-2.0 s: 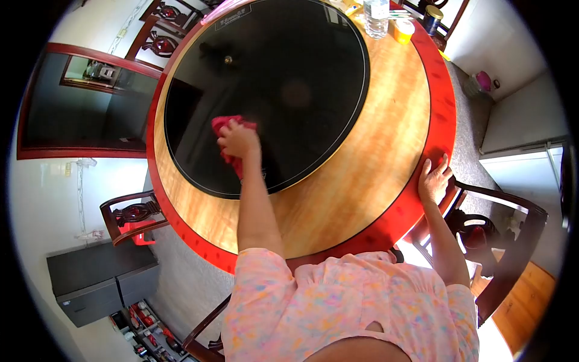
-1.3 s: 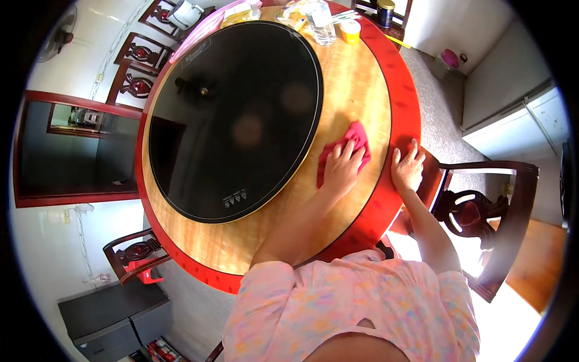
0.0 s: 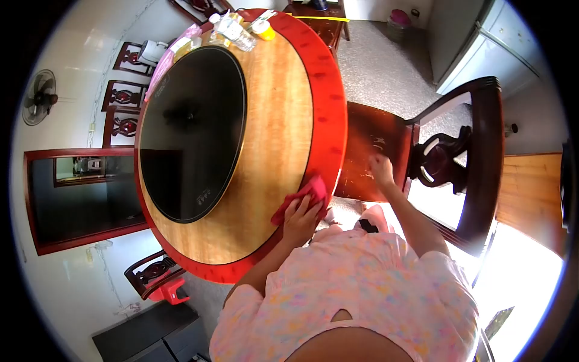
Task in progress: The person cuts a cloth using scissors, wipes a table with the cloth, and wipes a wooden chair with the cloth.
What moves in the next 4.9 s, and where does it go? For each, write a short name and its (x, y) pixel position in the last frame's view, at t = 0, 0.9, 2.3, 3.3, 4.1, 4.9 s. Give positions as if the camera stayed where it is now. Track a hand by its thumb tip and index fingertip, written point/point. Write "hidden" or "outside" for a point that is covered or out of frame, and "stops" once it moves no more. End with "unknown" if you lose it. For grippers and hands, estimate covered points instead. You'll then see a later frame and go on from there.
red cloth: (303, 197) (323, 143) (340, 247) (486, 228) (490, 129) (440, 176)
left hand: (317, 216)/(320, 204) (333, 155)/(336, 142) (342, 229)/(345, 226) (482, 243)/(489, 218) (492, 147)/(500, 130) (444, 159)/(444, 150)
right hand: (370, 157)/(369, 164) (440, 229)/(438, 227) (482, 226)/(489, 223) (489, 244)/(493, 216) (484, 241)/(494, 222) (486, 242)/(495, 222)

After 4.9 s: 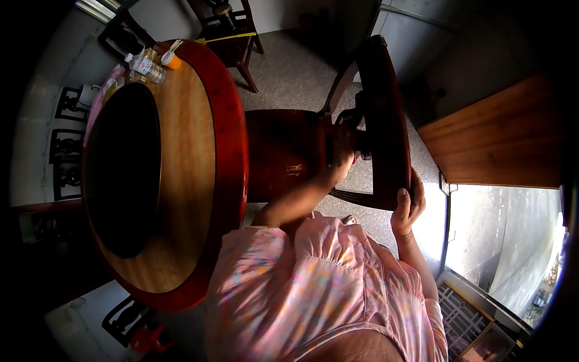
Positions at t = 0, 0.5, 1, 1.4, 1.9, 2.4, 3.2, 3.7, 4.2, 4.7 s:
red cloth: (351, 149) (341, 147) (337, 159) (347, 139) (329, 114) (302, 129) (296, 134) (288, 159) (257, 187) (304, 197)
left hand: (349, 132)/(349, 125) (338, 138)/(349, 125) (323, 135)/(339, 129) (347, 141)/(352, 129) (330, 121)/(331, 114) (312, 135)/(310, 130) (308, 143)/(304, 135) (303, 167)/(300, 158) (258, 188)/(251, 181) (306, 205)/(307, 199)
right hand: (405, 189)/(411, 167) (404, 189)/(410, 166) (401, 190)/(412, 168) (407, 195)/(413, 170) (427, 221)/(434, 205) (411, 198)/(423, 196) (405, 184)/(422, 181) (401, 188)/(422, 184) (403, 191)/(426, 186) (406, 198)/(431, 191)

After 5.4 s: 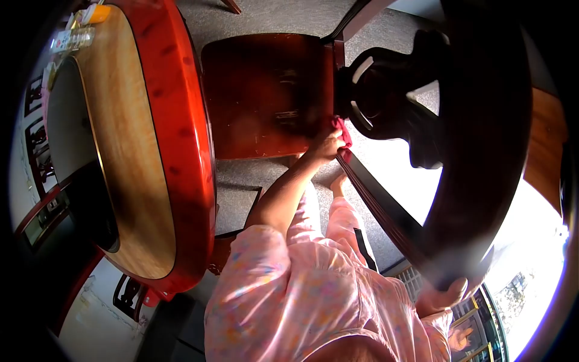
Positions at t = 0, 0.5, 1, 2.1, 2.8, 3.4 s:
red cloth: (342, 132) (312, 181) (338, 265) (464, 246) (496, 230) (552, 162)
left hand: (343, 149)/(346, 140) (290, 164)/(311, 163) (316, 243)/(350, 236) (467, 277)/(462, 247) (506, 230)/(506, 219) unknown
right hand: (454, 281)/(485, 246) (464, 299)/(494, 255) (462, 316)/(485, 253) (470, 260)/(469, 240) (473, 286)/(483, 261) (542, 170)/(539, 162)

